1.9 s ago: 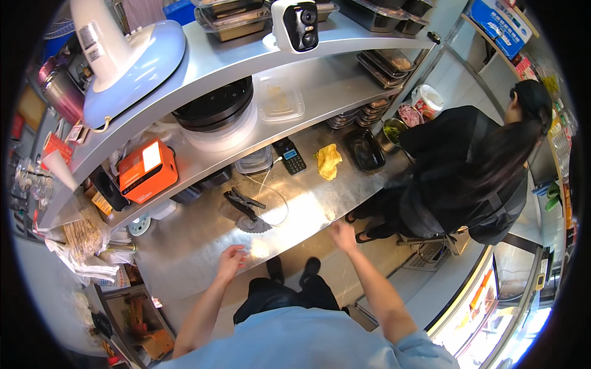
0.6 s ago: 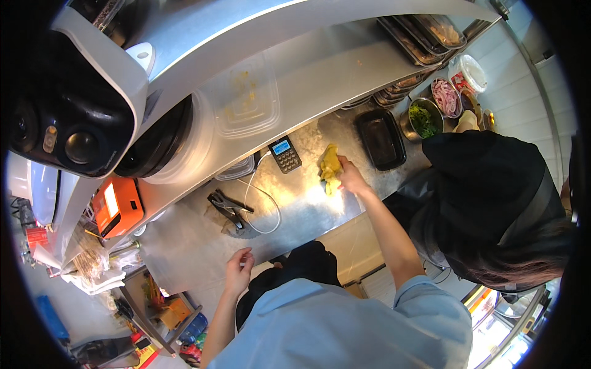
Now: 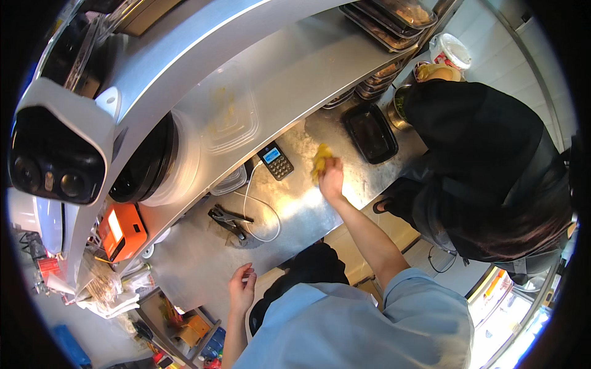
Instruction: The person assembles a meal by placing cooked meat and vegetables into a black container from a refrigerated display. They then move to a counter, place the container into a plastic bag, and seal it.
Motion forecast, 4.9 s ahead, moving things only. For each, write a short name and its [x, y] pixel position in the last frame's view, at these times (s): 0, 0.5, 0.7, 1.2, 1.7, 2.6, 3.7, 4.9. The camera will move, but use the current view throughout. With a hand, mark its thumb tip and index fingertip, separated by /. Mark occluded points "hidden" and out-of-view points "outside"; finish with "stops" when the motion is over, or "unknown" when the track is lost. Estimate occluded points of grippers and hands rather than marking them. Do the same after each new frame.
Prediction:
yellow cleaning cloth: [321, 161] [311, 160] [334, 182] [341, 57] [313, 130] [322, 94] [333, 47] [351, 181]
left hand: [253, 274]/[251, 266] [266, 241]/[265, 231] [262, 221]/[261, 212] [238, 192]/[230, 181] [215, 144]/[210, 150] [297, 160]/[314, 165] [315, 110]/[334, 101] [321, 162]/[325, 170]
right hand: [322, 170]/[324, 157] [316, 171]/[312, 161] [338, 193]/[334, 182] [338, 59]/[336, 45] [320, 134]/[316, 119] [325, 82]/[317, 72] [337, 42]/[327, 34] [382, 52]/[386, 47]

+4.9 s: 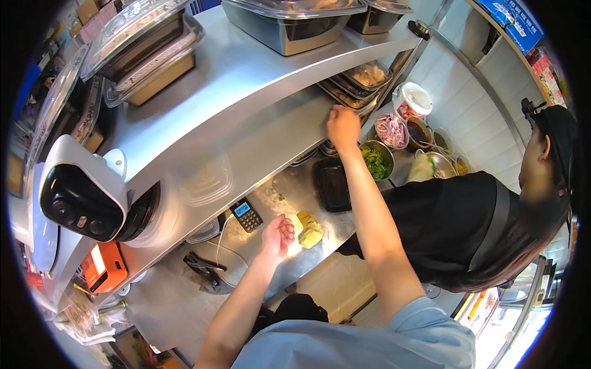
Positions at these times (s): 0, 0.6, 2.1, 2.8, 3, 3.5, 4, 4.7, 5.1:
stack of lidded black containers of chicken: [360, 85] [360, 85] [354, 79] [301, 107] [284, 113] [270, 126] stops
stack of lidded black containers of meat pieces: [305, 157] [305, 157] [305, 157] [305, 157] [305, 157] [305, 157] [300, 160] [317, 215] [375, 170]
left hand: [281, 215]/[286, 223] [268, 239]/[275, 243] [276, 223]/[283, 227] [267, 246]/[273, 250] [268, 248]/[274, 252] [261, 258]/[268, 262] [247, 264]/[254, 268] [255, 257]/[262, 261] [257, 260]/[263, 264]
right hand: [335, 111]/[339, 106] [313, 122]/[319, 108] [366, 94]/[362, 97] [308, 136]/[314, 136] [288, 149]/[295, 149] [297, 172]/[294, 174] [290, 171]/[292, 169] [333, 246]/[332, 243] [383, 207]/[379, 204]

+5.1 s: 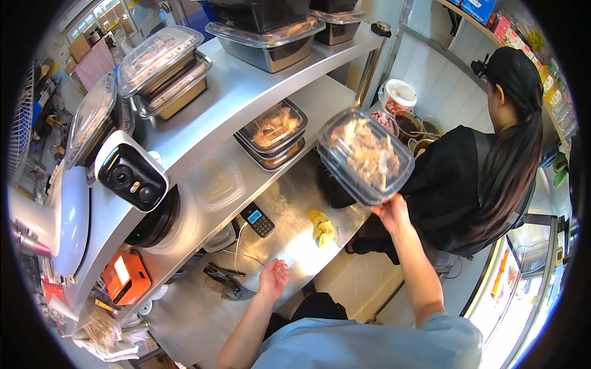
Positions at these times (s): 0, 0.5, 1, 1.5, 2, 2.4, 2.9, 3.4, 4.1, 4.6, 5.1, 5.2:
yellow cleaning cloth: [321, 228] [321, 228] [310, 217] [291, 180] [298, 186] [297, 210] [291, 221] [289, 221] [290, 260] [222, 346] outside outside
stack of lidded black containers of meat pieces: [365, 157] [322, 103] [324, 115] [324, 115] [324, 115] [324, 115] [324, 115] [324, 115] [324, 115] hidden hidden hidden
left hand: [274, 261]/[280, 264] [265, 268]/[271, 270] [278, 233]/[285, 236] [286, 238]/[293, 240] [288, 240]/[294, 243] [277, 233]/[283, 236] [279, 266]/[287, 268] [283, 273]/[290, 276] [280, 269]/[289, 269] [226, 332]/[232, 329] outside unknown
right hand: [383, 193]/[379, 191] [335, 126]/[329, 128] [314, 228]/[315, 217] [290, 183]/[284, 179] [308, 199]/[300, 190] [305, 228]/[301, 210] [309, 243]/[290, 218] [303, 244]/[284, 221] [289, 258]/[287, 256] [226, 319]/[223, 319] outside unknown

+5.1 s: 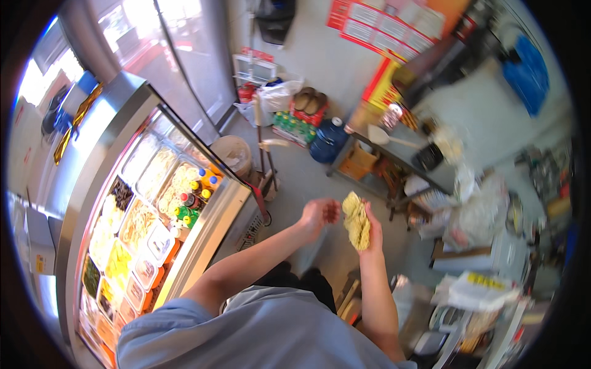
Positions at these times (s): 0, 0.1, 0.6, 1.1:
yellow cleaning cloth: [356, 221] [339, 169] [245, 112] [231, 147]
left hand: [328, 198]/[335, 205] [288, 150]/[299, 155] [208, 132]/[216, 140] [222, 136]/[221, 140]
right hand: [369, 205]/[360, 200] [349, 150]/[340, 148] [242, 103]/[240, 103] [227, 137]/[229, 138]

